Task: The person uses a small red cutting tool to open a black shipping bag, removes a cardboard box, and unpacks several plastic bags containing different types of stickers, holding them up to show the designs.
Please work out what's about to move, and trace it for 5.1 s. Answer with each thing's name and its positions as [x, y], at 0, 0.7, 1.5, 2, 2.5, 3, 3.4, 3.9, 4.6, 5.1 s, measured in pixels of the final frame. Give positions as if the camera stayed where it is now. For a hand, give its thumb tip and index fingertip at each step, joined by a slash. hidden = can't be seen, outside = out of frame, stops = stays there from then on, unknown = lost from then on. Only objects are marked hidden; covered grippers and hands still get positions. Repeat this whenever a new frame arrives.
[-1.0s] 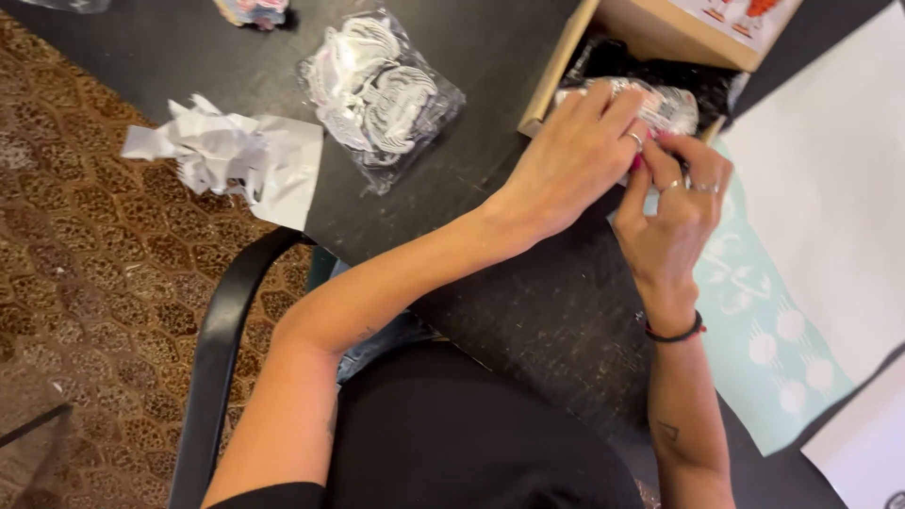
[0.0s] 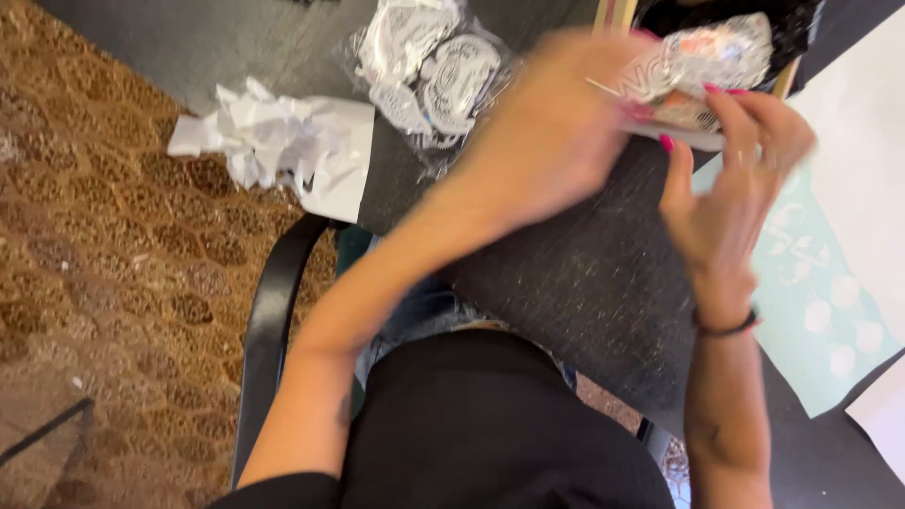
clear bag of black-and-white wing stickers: [428, 73] [488, 104] [675, 92] [642, 91] [619, 77] [647, 75] [688, 93] [691, 127] [688, 150] [709, 90]
left hand: [610, 104]/[653, 54] [488, 80]/[478, 37] [640, 189]/[647, 88] [654, 176]/[637, 115] [668, 149]/[627, 93] [622, 112]/[607, 83] [631, 116]/[632, 87] [626, 130]/[653, 105] [622, 146]/[629, 115] [644, 142]/[549, 75]
right hand: [678, 133]/[713, 92] [562, 133]/[578, 71] [782, 112]/[858, 1] [745, 106]/[735, 25] [682, 130]/[648, 50] [755, 132]/[791, 41] [790, 146]/[825, 91] [809, 229]/[773, 208] [781, 217]/[751, 225] [860, 130]/outside

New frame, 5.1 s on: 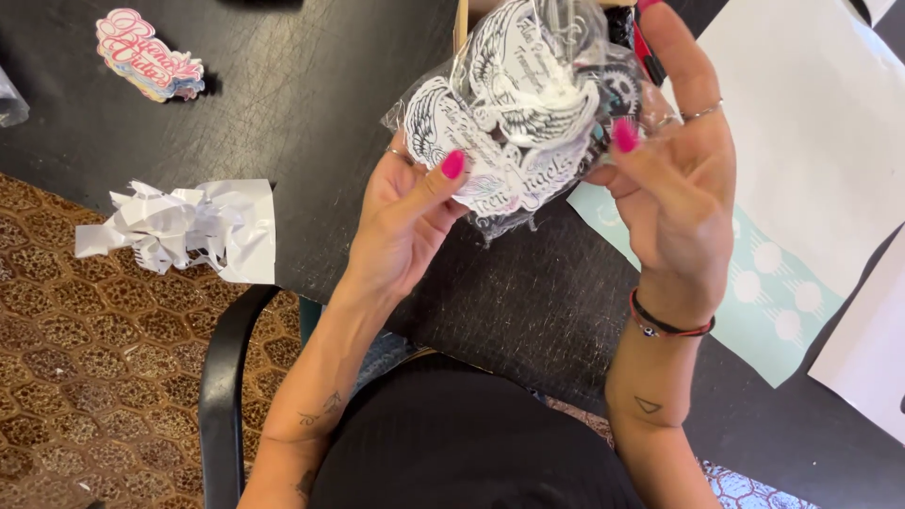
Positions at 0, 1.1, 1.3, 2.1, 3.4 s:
clear bag of black-and-white wing stickers: [518, 116] [512, 144] [502, 129] [497, 124] [569, 71]
left hand: [459, 174]/[406, 124] [445, 164]/[457, 178] [446, 170]/[450, 191] [384, 110]/[407, 90] [504, 65]/outside
right hand: [606, 135]/[650, 12] [533, 136]/[547, 123] [556, 116]/[563, 132] [627, 83]/[561, 86] [734, 106]/[759, 62]

